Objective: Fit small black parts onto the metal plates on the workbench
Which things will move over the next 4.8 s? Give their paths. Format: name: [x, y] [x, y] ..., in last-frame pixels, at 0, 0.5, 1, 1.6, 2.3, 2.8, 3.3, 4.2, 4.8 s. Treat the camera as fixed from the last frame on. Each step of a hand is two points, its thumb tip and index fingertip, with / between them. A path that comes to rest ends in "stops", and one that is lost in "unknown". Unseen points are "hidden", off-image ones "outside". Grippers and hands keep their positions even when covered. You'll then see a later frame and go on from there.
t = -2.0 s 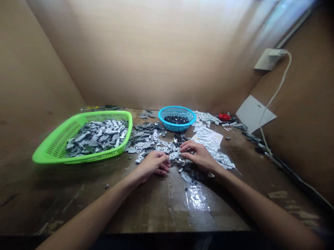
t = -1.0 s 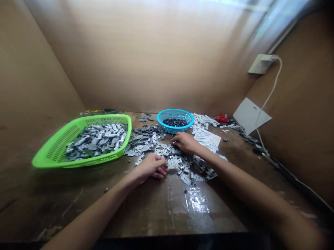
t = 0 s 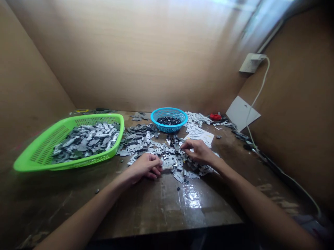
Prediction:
small black part: [181, 148] [183, 147] [181, 146] [163, 161] hidden hidden hidden hidden hidden
silver metal cover plate: hidden hidden hidden hidden [192, 142] [190, 137] [182, 144] [171, 157] [170, 155]
right hand: [186, 151]/[183, 150] [186, 148]/[184, 148] [185, 149]/[182, 149] [168, 164]/[165, 163] [196, 145]/[195, 144] [196, 139]/[192, 137] [186, 145]/[185, 143] [175, 157]/[177, 156] [177, 156]/[175, 152]

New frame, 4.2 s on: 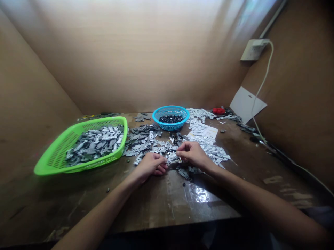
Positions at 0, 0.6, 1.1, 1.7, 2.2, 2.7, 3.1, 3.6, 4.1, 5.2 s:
grey metal base plate: [170, 158] [170, 157] [171, 158] [170, 161] [169, 160] [136, 134] hidden hidden hidden hidden
silver metal cover plate: [174, 154] [173, 153] [174, 155] [170, 160] [168, 159] [137, 133] hidden hidden hidden hidden
grey metal base plate: hidden hidden hidden hidden hidden hidden hidden hidden [156, 142] [159, 148]
left hand: [169, 160]/[167, 165] [168, 157]/[166, 163] [169, 157]/[166, 162] [171, 160]/[172, 161] [171, 160]/[171, 160] [135, 135]/[141, 134] [122, 134]/[131, 130] [127, 136]/[133, 131] [155, 145]/[154, 144] [159, 148]/[159, 151]
right hand: [178, 154]/[179, 153] [179, 153]/[178, 149] [179, 152]/[180, 158] [174, 155]/[172, 158] [175, 159]/[176, 161] [178, 149]/[175, 142] [154, 148]/[151, 147] [147, 149]/[146, 147] [161, 142]/[165, 141] [178, 141]/[175, 140]

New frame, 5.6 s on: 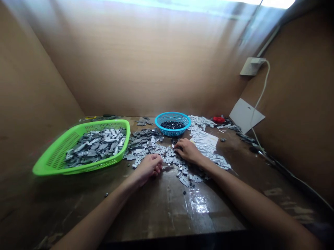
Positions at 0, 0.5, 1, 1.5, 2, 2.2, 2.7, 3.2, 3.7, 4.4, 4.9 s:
small black part: hidden [175, 148] [173, 151] [171, 157] [171, 156] hidden hidden hidden hidden hidden hidden
small black part: hidden hidden hidden hidden hidden hidden hidden [179, 146] [178, 148] [170, 157] [166, 164]
right hand: [176, 150]/[175, 149] [177, 151]/[175, 149] [176, 153]/[174, 152] [174, 158]/[173, 156] [173, 157]/[172, 156] [176, 152]/[174, 150] [180, 150]/[179, 150] [181, 146]/[180, 147] [184, 148]/[179, 148] [174, 157]/[169, 146] [171, 164]/[163, 149]

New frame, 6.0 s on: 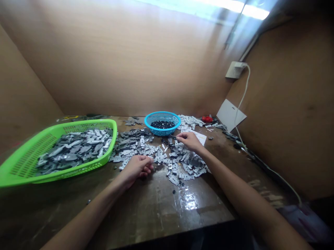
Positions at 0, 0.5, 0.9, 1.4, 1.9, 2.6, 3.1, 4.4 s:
silver metal cover plate: hidden [182, 140] [178, 138] [168, 146] [163, 152] [161, 154] [159, 157] hidden
right hand: [179, 138]/[176, 138] [189, 144]/[186, 145] [182, 140]/[178, 134] [173, 145]/[171, 144] [166, 151]/[166, 150] [165, 153]/[164, 153] [165, 155]/[167, 158] [167, 154]/[167, 154]

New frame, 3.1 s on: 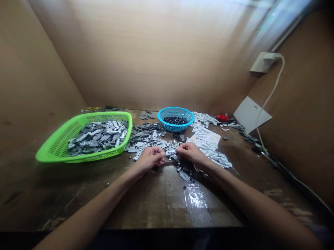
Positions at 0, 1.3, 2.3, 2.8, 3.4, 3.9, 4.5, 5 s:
grey metal base plate: hidden hidden hidden [163, 155] [172, 157] stops
small black part: hidden hidden hidden hidden [181, 145] [176, 154] [176, 155] hidden
left hand: [167, 153]/[165, 157] [168, 154]/[170, 157] [169, 164]/[171, 159] [166, 159]/[164, 158] [170, 159]/[168, 156] stops
right hand: [177, 150]/[179, 154] [179, 149]/[179, 149] [179, 142]/[175, 143] [183, 148]/[179, 149] [183, 146]/[181, 146] [181, 156]/[173, 142] [181, 156]/[172, 146] [180, 151]/[182, 157]

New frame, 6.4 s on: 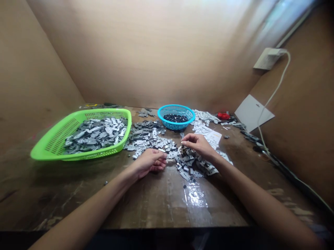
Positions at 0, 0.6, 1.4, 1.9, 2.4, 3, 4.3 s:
small black part: [182, 142] [170, 157] hidden hidden hidden hidden hidden
silver metal cover plate: hidden hidden [194, 136] [185, 138] [178, 149] [174, 152] [172, 151]
left hand: [168, 155]/[167, 159] [169, 157]/[168, 161] [169, 155]/[167, 159] [169, 156]/[166, 160] [169, 155]/[166, 160] [169, 156]/[167, 160] [168, 150]/[167, 151]
right hand: [185, 144]/[183, 143] [174, 158]/[172, 159] [200, 142]/[195, 141] [193, 138]/[188, 135] [183, 147]/[183, 147] [178, 149]/[179, 149] [178, 149]/[176, 156]

